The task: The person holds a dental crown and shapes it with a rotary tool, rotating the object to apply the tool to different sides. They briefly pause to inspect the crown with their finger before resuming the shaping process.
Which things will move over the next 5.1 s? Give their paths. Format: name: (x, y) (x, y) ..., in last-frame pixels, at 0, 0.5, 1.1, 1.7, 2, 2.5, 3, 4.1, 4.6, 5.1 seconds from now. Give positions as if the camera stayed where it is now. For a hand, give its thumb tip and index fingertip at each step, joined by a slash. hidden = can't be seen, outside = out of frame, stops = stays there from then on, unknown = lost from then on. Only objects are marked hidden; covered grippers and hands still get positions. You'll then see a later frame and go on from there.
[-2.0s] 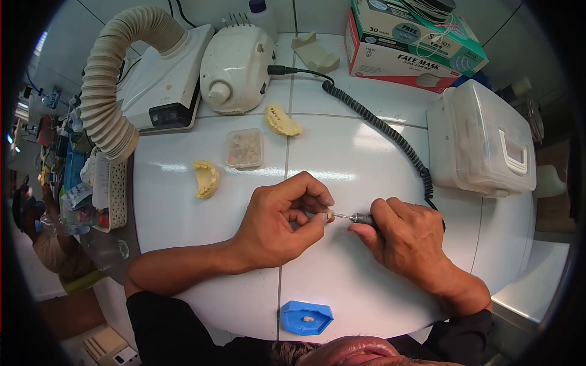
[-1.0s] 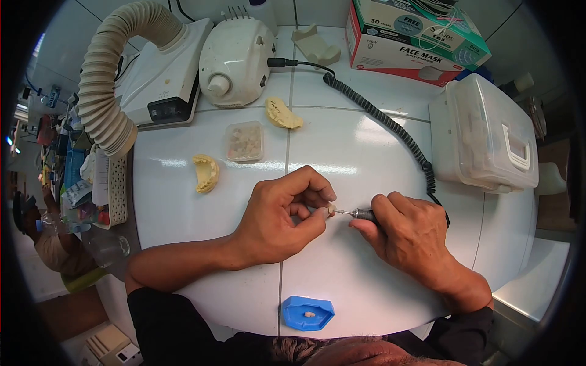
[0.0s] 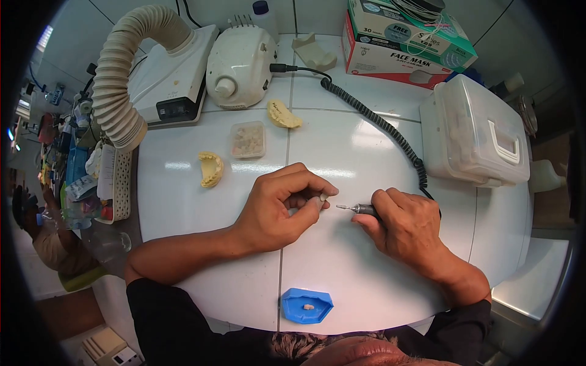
small ivory dental crown: (323, 198) (328, 204) (330, 205) (329, 202) (328, 202) (326, 202) (327, 200) (331, 219) stops
left hand: (318, 205)/(330, 194) (324, 211)/(332, 199) (324, 211)/(326, 199) (324, 207)/(325, 197) (323, 208)/(325, 196) (322, 206)/(326, 189) (324, 204)/(325, 186) (318, 223)/(325, 217) (317, 228)/(322, 223) (317, 228)/(323, 223)

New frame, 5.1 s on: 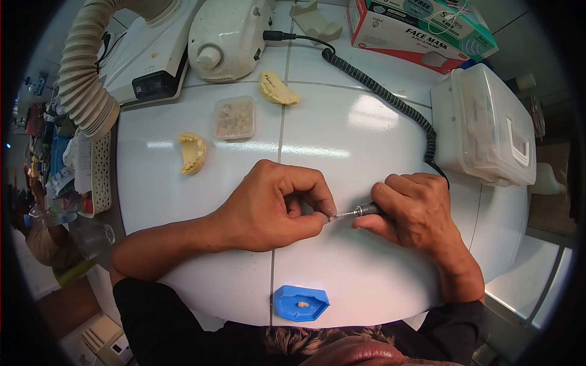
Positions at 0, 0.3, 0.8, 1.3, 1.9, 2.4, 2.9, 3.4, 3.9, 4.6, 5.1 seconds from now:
small ivory dental crown: (332, 218) (332, 213) (328, 199) (332, 199) (331, 198) (330, 198) (331, 199) (330, 199) (330, 198) (328, 198) (328, 191)
left hand: (316, 223)/(322, 217) (320, 217)/(324, 209) (320, 207)/(334, 196) (324, 207)/(331, 192) (325, 208)/(326, 193) (325, 208)/(325, 193) (323, 210)/(330, 195) (322, 209)/(330, 195) (321, 207)/(328, 194) (322, 206)/(326, 194) (323, 200)/(331, 189)
right hand: (352, 225)/(390, 208) (354, 225)/(392, 209) (354, 218)/(390, 210) (349, 216)/(389, 208) (346, 215)/(385, 206) (346, 217)/(385, 207) (346, 217)/(384, 206) (345, 218)/(385, 207) (345, 218)/(385, 206) (345, 216)/(385, 206) (350, 212)/(385, 204)

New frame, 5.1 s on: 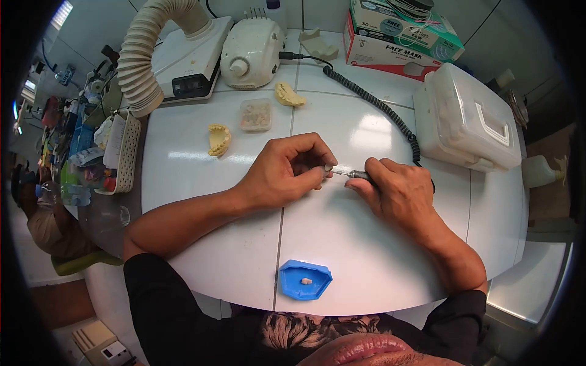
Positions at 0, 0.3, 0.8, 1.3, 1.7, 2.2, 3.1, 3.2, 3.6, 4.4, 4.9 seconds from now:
left hand: (324, 174)/(330, 166) (327, 172)/(333, 162) (326, 172)/(328, 160) (326, 175)/(330, 164) (327, 181)/(330, 169) (326, 182)/(328, 167) stops

